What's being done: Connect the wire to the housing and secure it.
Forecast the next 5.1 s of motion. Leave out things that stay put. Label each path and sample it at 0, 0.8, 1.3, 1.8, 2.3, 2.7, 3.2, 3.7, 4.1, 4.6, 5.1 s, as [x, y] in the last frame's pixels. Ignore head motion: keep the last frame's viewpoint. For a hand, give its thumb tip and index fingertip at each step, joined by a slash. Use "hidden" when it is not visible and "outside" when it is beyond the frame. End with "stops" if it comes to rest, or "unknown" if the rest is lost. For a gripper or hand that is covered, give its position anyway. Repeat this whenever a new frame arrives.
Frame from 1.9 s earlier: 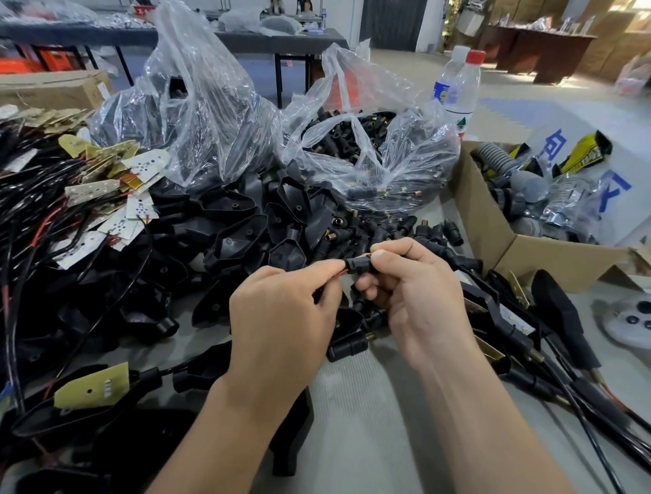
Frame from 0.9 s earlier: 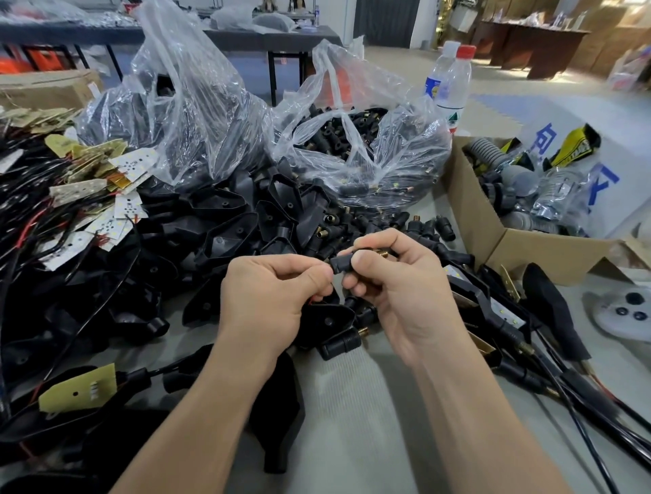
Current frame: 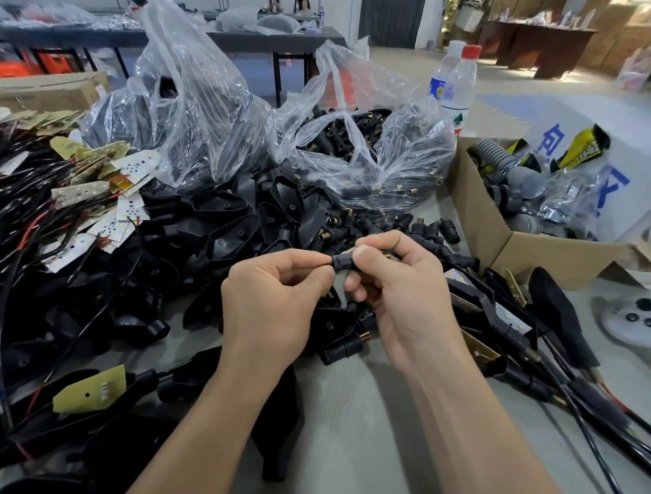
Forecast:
black rubber stem with brass thread: [346, 261] [349, 262] [348, 261] [340, 262] [341, 267] [343, 263] [339, 260] [338, 260] [343, 270] [326, 274] [298, 278]
black plastic lamp housing: [79, 415] [101, 413] [108, 414] [103, 416] [101, 418] [112, 414] [110, 414] [108, 415] [123, 408] [138, 396] [199, 334]
LED board with wire: [91, 391] [109, 391] [116, 389] [110, 394] [106, 395] [116, 392] [108, 396] [104, 399] [116, 393] [136, 380] hidden
left hand: [332, 266]/[332, 248] [330, 269]/[331, 250] [332, 266]/[331, 264] [327, 271]/[325, 267] [329, 280]/[327, 275] [328, 278]/[326, 270] [331, 263]/[336, 249] [322, 267]/[322, 252] [333, 279]/[333, 262] [322, 285]/[330, 270] [286, 281]/[300, 272]
right hand: [352, 257]/[360, 251] [353, 250]/[361, 252] [352, 254]/[357, 243] [344, 256]/[343, 243] [344, 261]/[357, 247] [348, 260]/[361, 245] [339, 255]/[346, 245] [381, 233]/[378, 250] [383, 243]/[385, 253] [405, 228]/[404, 239] [447, 229]/[441, 236]

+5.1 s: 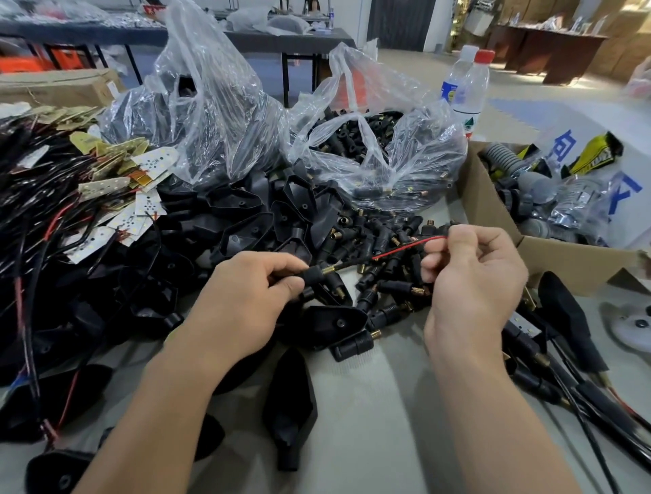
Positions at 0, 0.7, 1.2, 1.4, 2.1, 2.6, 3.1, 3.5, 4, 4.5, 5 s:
black rubber stem with brass thread: [311, 275] [317, 270] [334, 264] [325, 278] [323, 256] [314, 264] [324, 270] [316, 273] [307, 276] [306, 280] [334, 272]
black plastic lamp housing: [212, 330] [270, 271] [249, 270] [260, 282] [259, 240] [236, 248] [239, 250] [227, 247] [221, 245] [244, 252] [286, 252]
LED board with wire: hidden hidden [237, 265] [248, 277] [258, 230] [246, 239] [256, 243] [245, 242] [236, 240] [229, 234] [266, 242]
left hand: [299, 278]/[313, 269] [298, 281]/[308, 250] [273, 294]/[274, 240] [269, 305]/[282, 271] [291, 255]/[251, 197] [260, 232]/[269, 224] [270, 229]/[281, 235] [261, 230]/[266, 237] [254, 226]/[257, 233] [283, 224]/[285, 239] [278, 243]/[288, 227]
right hand: [460, 231]/[455, 238] [309, 274]/[296, 248] [340, 263]/[328, 253] [330, 279]/[316, 269] [331, 265]/[316, 242] [318, 273]/[308, 244] [338, 291]/[325, 260] [310, 285]/[302, 259] [299, 288]/[291, 263] [299, 294]/[295, 243] [323, 276]/[319, 253]

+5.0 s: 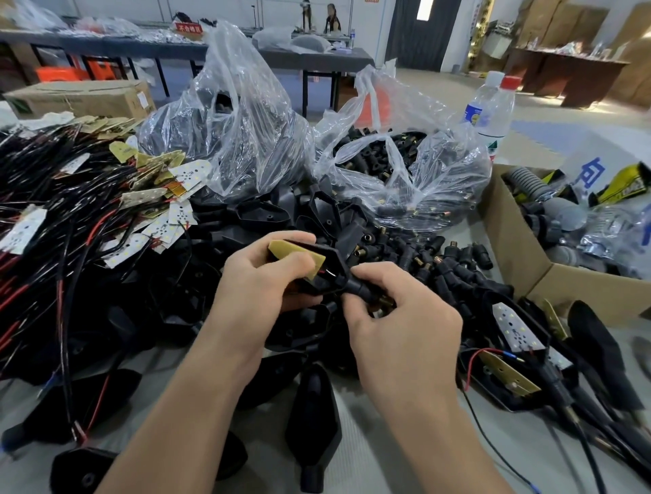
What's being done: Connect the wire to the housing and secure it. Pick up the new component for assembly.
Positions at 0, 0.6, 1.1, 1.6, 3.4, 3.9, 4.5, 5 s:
black rubber stem with brass thread: [362, 290] [360, 288] [357, 296] [348, 304] [508, 293] [591, 369] [581, 351] [581, 351]
black plastic lamp housing: [315, 268] [311, 270] [314, 278] [311, 281] [446, 258] [537, 317] [538, 305] [538, 305]
LED board with wire: [297, 257] [311, 265] [307, 278] [307, 259] [468, 248] [555, 305] hidden hidden
black plastic lamp housing: hidden hidden hidden hidden hidden hidden [318, 280] [322, 255]
left hand: [308, 259]/[319, 243] [300, 249]/[301, 235] [308, 243]/[298, 268] [305, 255]/[300, 236] [466, 248]/[479, 247] [483, 317]/[510, 299] [274, 299]/[272, 273] [282, 270]/[280, 225]
right hand: [350, 293]/[348, 270] [343, 286]/[348, 270] [342, 304]/[349, 266] [333, 301]/[343, 310] [561, 332]/[585, 353] [595, 387]/[588, 353] [328, 295]/[347, 253] [335, 262]/[337, 256]

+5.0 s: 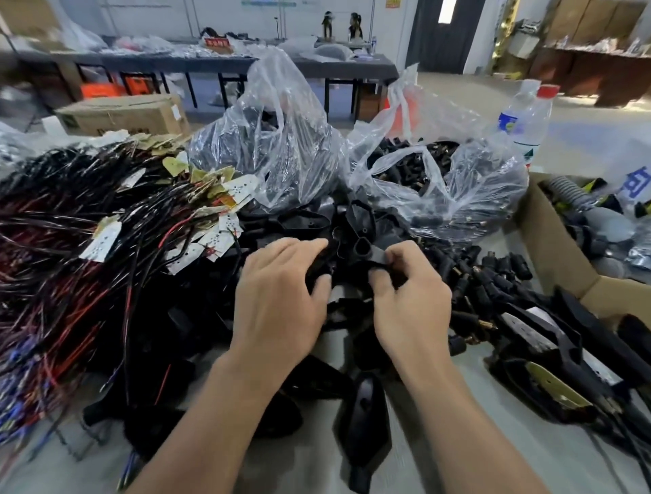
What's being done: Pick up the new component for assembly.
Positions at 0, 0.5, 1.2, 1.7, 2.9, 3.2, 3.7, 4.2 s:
black plastic lamp housing: [364, 265] [348, 279] [199, 231] [185, 254] [384, 322] [387, 328] [324, 297] [342, 308]
LED board with wire: hidden hidden hidden [221, 240] [387, 198] [350, 216] [289, 225] [494, 189]
left hand: [326, 278]/[324, 235] [328, 291]/[341, 264] [174, 206]/[209, 204] [159, 227]/[189, 222] [395, 305]/[402, 331] [408, 342]/[403, 350] [343, 292]/[353, 283] [323, 263]/[375, 291]
right hand: [376, 271]/[379, 266] [345, 292]/[352, 278] [263, 285]/[260, 309] [238, 247]/[242, 252] [383, 266]/[385, 271] [383, 266]/[395, 269] [344, 338]/[370, 357] [377, 291]/[389, 286]

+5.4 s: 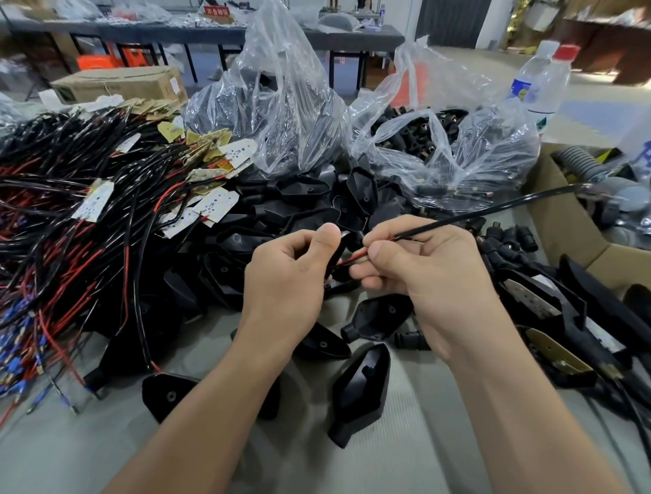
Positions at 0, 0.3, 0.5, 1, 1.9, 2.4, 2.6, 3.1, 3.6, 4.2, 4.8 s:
black plastic lamp housing: [336, 255] [336, 259] [324, 251] [338, 263] [335, 287] [357, 294] [353, 277] [329, 237] [288, 225] [311, 233] [293, 223]
LED board with wire: [605, 190] [640, 228] [640, 249] [641, 302] [618, 288] [532, 214] [505, 195] [204, 256] [230, 203] [280, 215] [292, 213]
left hand: [331, 218]/[340, 251] [344, 228]/[354, 244] [349, 230]/[354, 235] [330, 222]/[364, 255] [346, 236]/[370, 281] [364, 290]/[396, 259] [361, 272]/[372, 242] [343, 253]/[312, 209] [285, 224]/[290, 200] [311, 261]/[308, 201] [298, 247]/[297, 184]
right hand: [370, 250]/[368, 246] [371, 260]/[358, 259] [363, 260]/[350, 258] [379, 253]/[367, 245] [345, 281]/[339, 293] [349, 308]/[359, 316] [360, 250]/[389, 264] [355, 264]/[337, 217] [427, 246]/[405, 250] [355, 272]/[345, 206] [354, 251]/[357, 268]

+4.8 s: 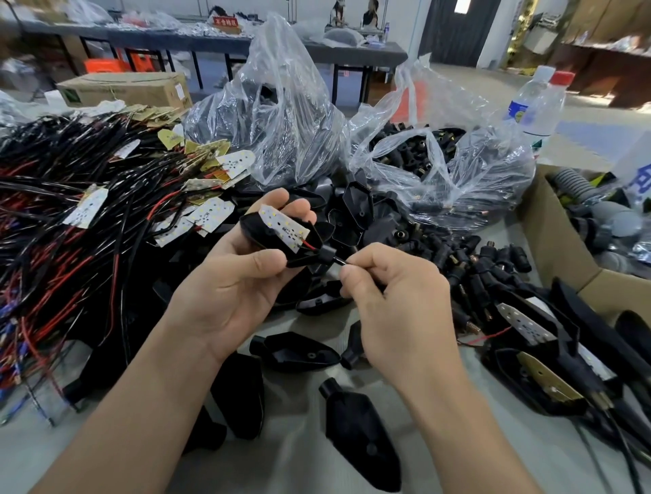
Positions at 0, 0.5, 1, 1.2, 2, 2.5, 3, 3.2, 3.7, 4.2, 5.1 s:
black plastic lamp housing: [285, 237] [290, 242] [290, 242] [296, 245] [282, 253] [284, 254] [303, 257] [306, 256] [296, 257] [286, 256] [223, 226]
LED board with wire: [284, 227] [280, 230] [289, 240] [286, 239] [283, 253] [286, 254] [298, 256] [300, 251] [288, 251] [282, 255] [219, 227]
black rubber stem with brass thread: hidden hidden hidden hidden hidden hidden hidden hidden hidden [378, 279] [419, 226]
left hand: [289, 262]/[291, 198] [296, 278]/[304, 222] [282, 248]/[299, 218] [290, 252]/[306, 223] [278, 245]/[287, 222] [277, 243]/[290, 224] [296, 239]/[318, 253] [297, 244]/[322, 252] [294, 253]/[314, 253] [283, 249]/[304, 251] [226, 219]/[238, 214]
right hand: [346, 268]/[347, 285] [351, 266]/[351, 293] [351, 269]/[353, 294] [346, 274]/[345, 294] [336, 294]/[337, 307] [343, 291]/[338, 300] [329, 278]/[320, 273] [330, 274]/[325, 282] [434, 284]/[413, 265] [388, 290]/[382, 268] [403, 249]/[406, 232]

